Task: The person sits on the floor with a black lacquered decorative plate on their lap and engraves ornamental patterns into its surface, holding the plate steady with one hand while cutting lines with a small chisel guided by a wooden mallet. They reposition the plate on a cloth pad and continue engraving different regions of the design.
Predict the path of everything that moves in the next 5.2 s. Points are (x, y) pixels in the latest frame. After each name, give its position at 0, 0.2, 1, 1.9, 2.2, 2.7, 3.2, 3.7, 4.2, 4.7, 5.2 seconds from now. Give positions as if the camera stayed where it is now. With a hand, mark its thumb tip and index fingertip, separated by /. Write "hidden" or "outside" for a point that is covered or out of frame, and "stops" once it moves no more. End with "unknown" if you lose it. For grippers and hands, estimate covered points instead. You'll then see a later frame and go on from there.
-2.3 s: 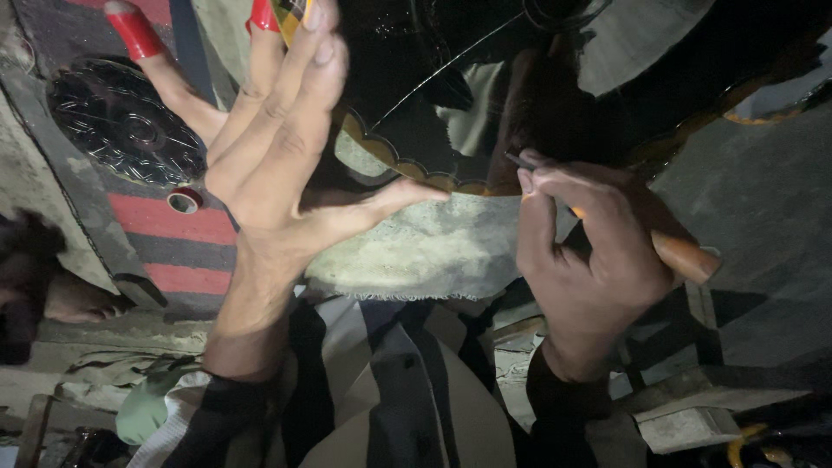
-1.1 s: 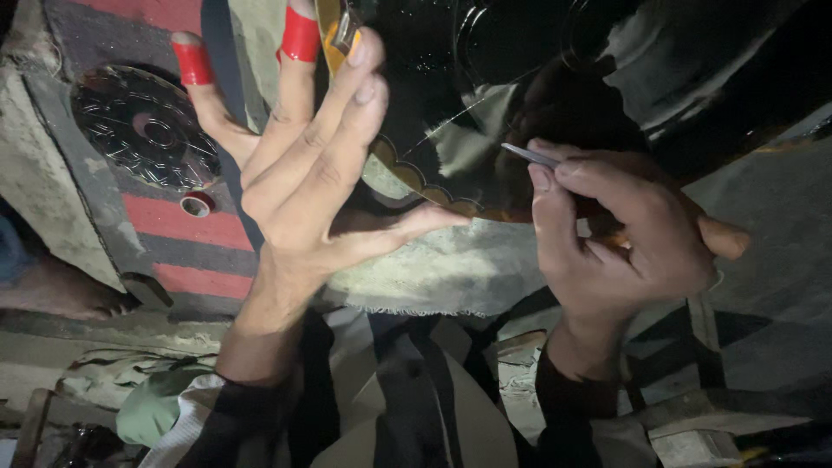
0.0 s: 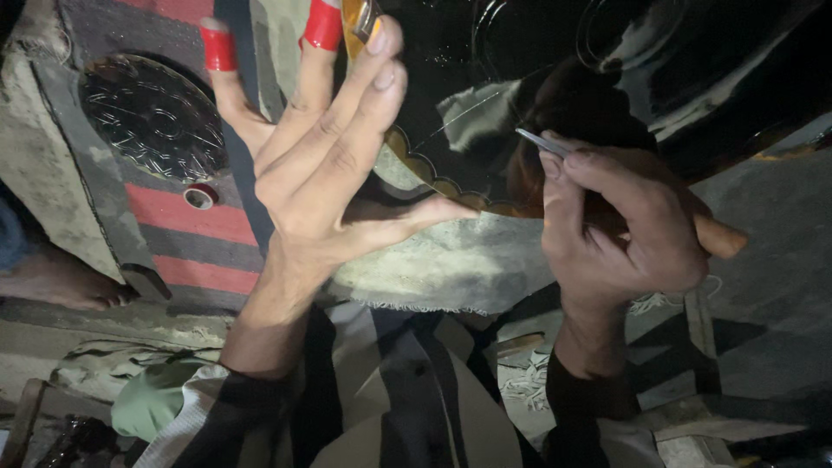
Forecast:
small chisel with wooden handle: (632, 189) (631, 188) (636, 182) (638, 184) (644, 186) (649, 189) (712, 235) (696, 225) (691, 241) (674, 253) (652, 264)
left hand: (459, 205)/(387, 68) (460, 206)/(389, 70) (461, 207)/(385, 64) (438, 203)/(387, 63) (434, 206)/(381, 65) (451, 203)/(393, 59) (438, 206)/(388, 69) (433, 207)/(386, 75) (445, 205)/(385, 66) (429, 208)/(391, 65) (437, 209)/(393, 71)
right hand: (558, 158)/(578, 160) (557, 154)/(577, 156) (541, 176)/(551, 170) (545, 200)/(547, 190) (550, 208)/(552, 195) (564, 219)/(574, 207) (635, 191)/(660, 194) (636, 161)/(653, 170) (629, 178)/(646, 181) (612, 192)/(625, 201) (592, 210)/(604, 215)

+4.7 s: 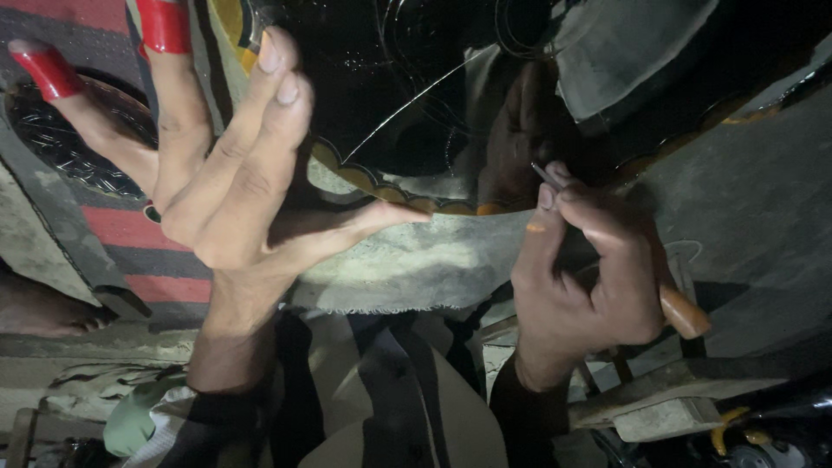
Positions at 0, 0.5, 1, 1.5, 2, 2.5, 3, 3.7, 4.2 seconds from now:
small chisel with wooden handle: (618, 247) (600, 257) (583, 269) (569, 277) (631, 226) (628, 211) (625, 191) (602, 192) (598, 190)
left hand: (366, 219)/(298, 72) (375, 219)/(299, 79) (378, 214)/(299, 77) (372, 225)/(304, 84) (396, 209)/(349, 133) (396, 205)/(343, 163) (386, 225)/(349, 170) (388, 226)/(352, 163) (381, 223)/(342, 159)
right hand: (553, 187)/(565, 195) (538, 206)/(549, 210) (523, 213)/(535, 218) (508, 222)/(519, 222) (596, 196)/(625, 201) (700, 155)/(727, 155) (531, 156)/(562, 160) (520, 151)/(536, 162) (498, 179)/(508, 177)

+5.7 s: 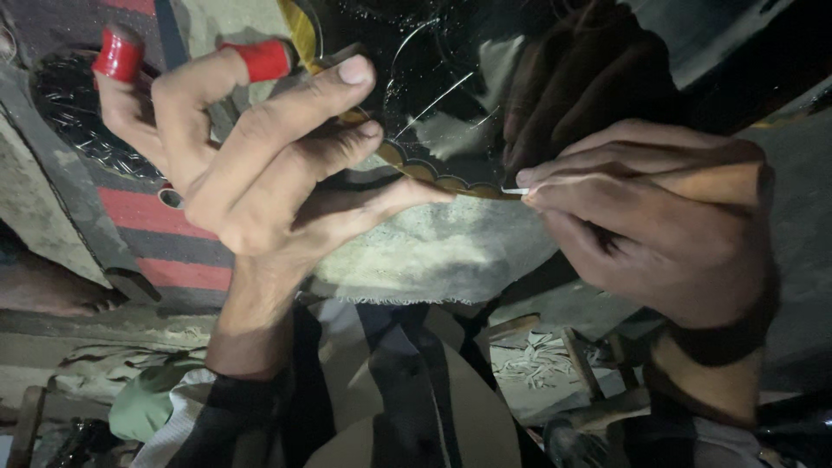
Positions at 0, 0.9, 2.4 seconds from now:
small chisel with wooden handle: (633, 187) (678, 205) (657, 232)
left hand: (388, 197)/(353, 133) (396, 177)/(354, 129) (391, 140)/(351, 115)
right hand: (539, 205)/(545, 195) (614, 137)/(636, 148) (591, 167)/(608, 176)

